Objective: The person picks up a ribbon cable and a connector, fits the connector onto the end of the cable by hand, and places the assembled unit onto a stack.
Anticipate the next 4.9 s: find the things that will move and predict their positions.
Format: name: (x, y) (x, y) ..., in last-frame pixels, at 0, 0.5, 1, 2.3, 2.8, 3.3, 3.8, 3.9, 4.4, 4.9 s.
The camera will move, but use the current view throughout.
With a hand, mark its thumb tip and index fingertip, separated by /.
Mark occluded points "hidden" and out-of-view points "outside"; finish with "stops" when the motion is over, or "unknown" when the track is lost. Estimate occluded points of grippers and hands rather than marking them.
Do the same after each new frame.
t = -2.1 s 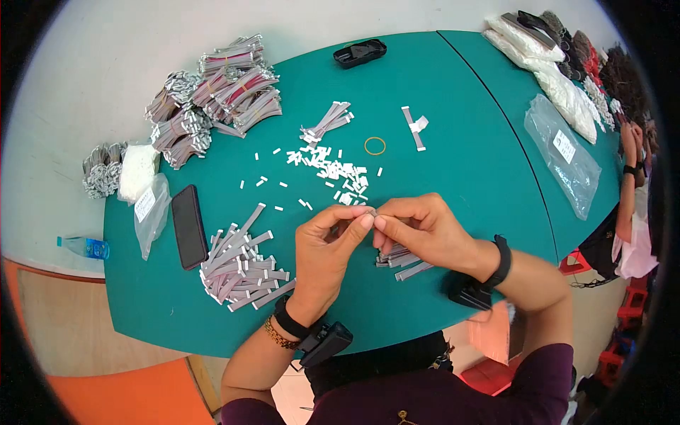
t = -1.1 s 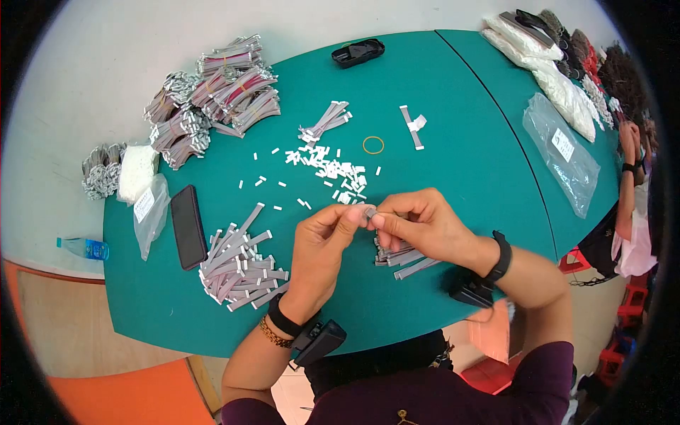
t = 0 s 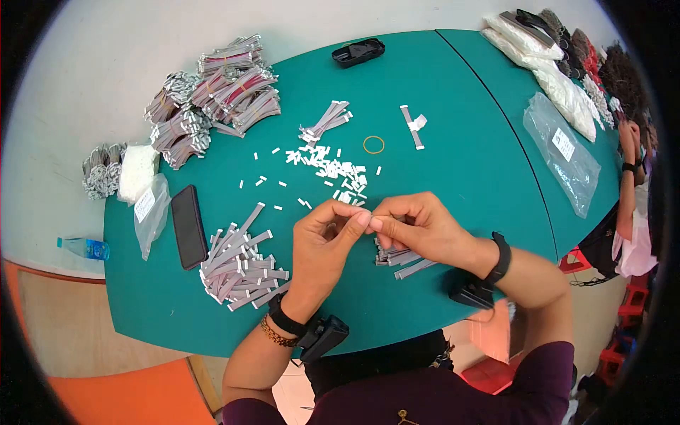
small white connector: hidden (336, 218) (337, 221) (362, 226) (359, 220) (364, 215) (366, 218) stops
left hand: (366, 215)/(367, 215) (328, 212)/(325, 206) (331, 221)/(329, 214) (360, 212)/(365, 218) (354, 210)/(365, 213) (358, 215)/(368, 206) (359, 218)/(370, 209) stops

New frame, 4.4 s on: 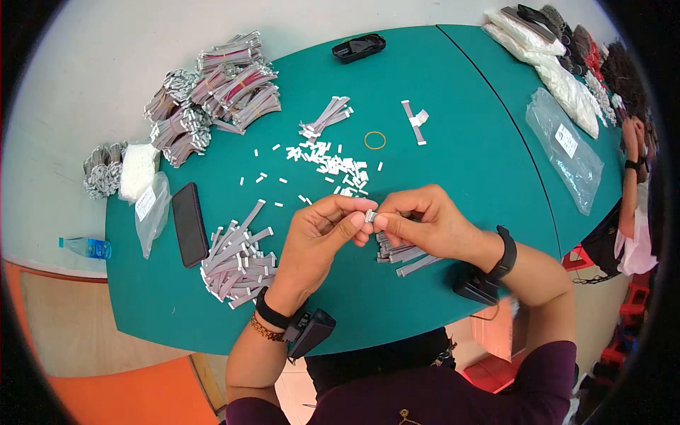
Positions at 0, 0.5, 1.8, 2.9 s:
left hand: (362, 215)/(371, 207) (363, 216)/(371, 207) (354, 203)/(366, 206) (371, 218)/(370, 239)
right hand: (381, 222)/(381, 235) (382, 220)/(381, 235) (381, 219)/(388, 236) (378, 230)/(386, 248)

